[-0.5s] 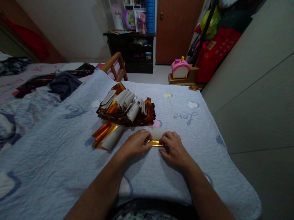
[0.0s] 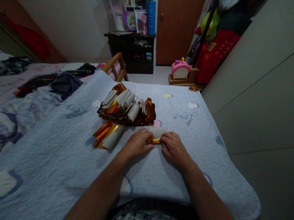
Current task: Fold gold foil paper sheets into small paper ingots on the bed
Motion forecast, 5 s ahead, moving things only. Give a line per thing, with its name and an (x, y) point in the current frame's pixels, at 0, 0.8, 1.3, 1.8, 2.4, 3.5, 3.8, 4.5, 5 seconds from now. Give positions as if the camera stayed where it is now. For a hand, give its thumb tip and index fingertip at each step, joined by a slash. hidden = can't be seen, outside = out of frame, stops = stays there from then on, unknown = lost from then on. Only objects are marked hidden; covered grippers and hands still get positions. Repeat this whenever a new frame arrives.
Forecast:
left hand: (151, 145)/(151, 142) (151, 139)/(152, 142) (156, 140)/(156, 141) (152, 135)/(157, 130) (154, 139)/(160, 139) (158, 145)/(158, 146) (157, 143)/(157, 145) stops
right hand: (164, 143)/(158, 143) (163, 141)/(159, 142) (164, 141)/(161, 137) (166, 139)/(163, 142) (159, 144)/(158, 144) (161, 145)/(159, 146) (161, 143)/(161, 146) stops

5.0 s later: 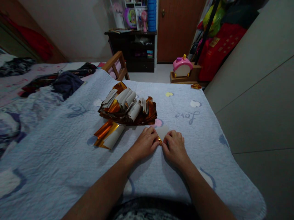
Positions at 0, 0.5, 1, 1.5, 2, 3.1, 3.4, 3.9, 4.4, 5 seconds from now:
left hand: (159, 142)/(157, 144) (158, 141)/(157, 143) (158, 140)/(157, 142) (158, 141)/(157, 142) (157, 142)/(157, 142) (158, 143)/(160, 129) (160, 144)/(161, 125) (161, 143)/(156, 119) (161, 142)/(159, 123) (163, 140)/(160, 127)
right hand: (163, 142)/(164, 144) (164, 142)/(164, 138) (164, 142)/(164, 137) (162, 141)/(163, 137) (164, 142)/(164, 136) (165, 146)/(165, 133) (165, 145)/(165, 129) (165, 143)/(166, 125) (163, 145)/(164, 132) (164, 142)/(166, 132)

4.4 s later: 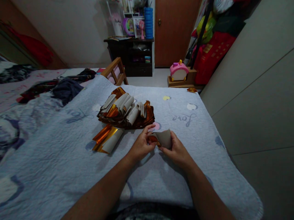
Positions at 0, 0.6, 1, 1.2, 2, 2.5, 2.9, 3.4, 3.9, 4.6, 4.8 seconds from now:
small gold foil paper sheet with grey backing: (161, 139) (161, 136) (161, 134) (162, 136) (162, 149) (160, 151) stops
left hand: (159, 144)/(156, 127) (160, 142)/(158, 130) (163, 142)/(161, 132) (163, 142)/(163, 133) (164, 144)/(164, 142) (164, 139)/(161, 146) (163, 139)/(161, 144) stops
right hand: (161, 148)/(161, 134) (162, 145)/(163, 135) (160, 143)/(162, 134) (165, 139)/(171, 126) (165, 138)/(164, 140) (163, 137)/(163, 138) (164, 138)/(162, 138) (164, 138)/(163, 138) (164, 140)/(159, 139) (165, 142)/(164, 134) (163, 140)/(162, 141)

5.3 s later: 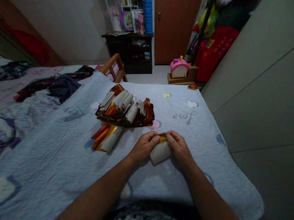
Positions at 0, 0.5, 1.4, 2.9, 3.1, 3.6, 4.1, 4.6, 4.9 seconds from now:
small gold foil paper sheet with grey backing: (161, 150) (160, 150) (163, 153) (159, 130) (160, 130) (161, 134) (162, 137) (160, 138) (159, 138)
left hand: (162, 137)/(162, 141) (163, 138)/(161, 143) (163, 142)/(160, 143) (157, 135)/(156, 131) (159, 138)/(157, 131) (153, 147)/(161, 138) (159, 147)/(163, 148) (160, 151)/(163, 154) (159, 151)/(161, 153)
right hand: (165, 136)/(163, 139) (163, 137)/(163, 141) (163, 137)/(164, 137) (163, 137)/(161, 137) (165, 136)/(165, 138) (168, 135)/(174, 134) (167, 138)/(166, 140) (167, 141)/(164, 143) (167, 142)/(163, 144)

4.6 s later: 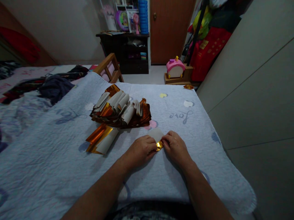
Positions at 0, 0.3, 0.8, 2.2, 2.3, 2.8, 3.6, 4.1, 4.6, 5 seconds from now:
left hand: (157, 151)/(160, 153) (156, 151)/(159, 153) (151, 152)/(157, 152) (150, 150)/(154, 150) (150, 150)/(154, 150) (152, 149)/(154, 150) (154, 147)/(155, 148) (153, 146)/(155, 148) (153, 148)/(154, 149) (151, 151)/(152, 151)
right hand: (164, 140)/(161, 142) (164, 142)/(160, 144) (162, 146)/(159, 146) (160, 147)/(158, 147) (161, 147)/(160, 145) (168, 140)/(164, 139) (160, 145)/(159, 145) stops

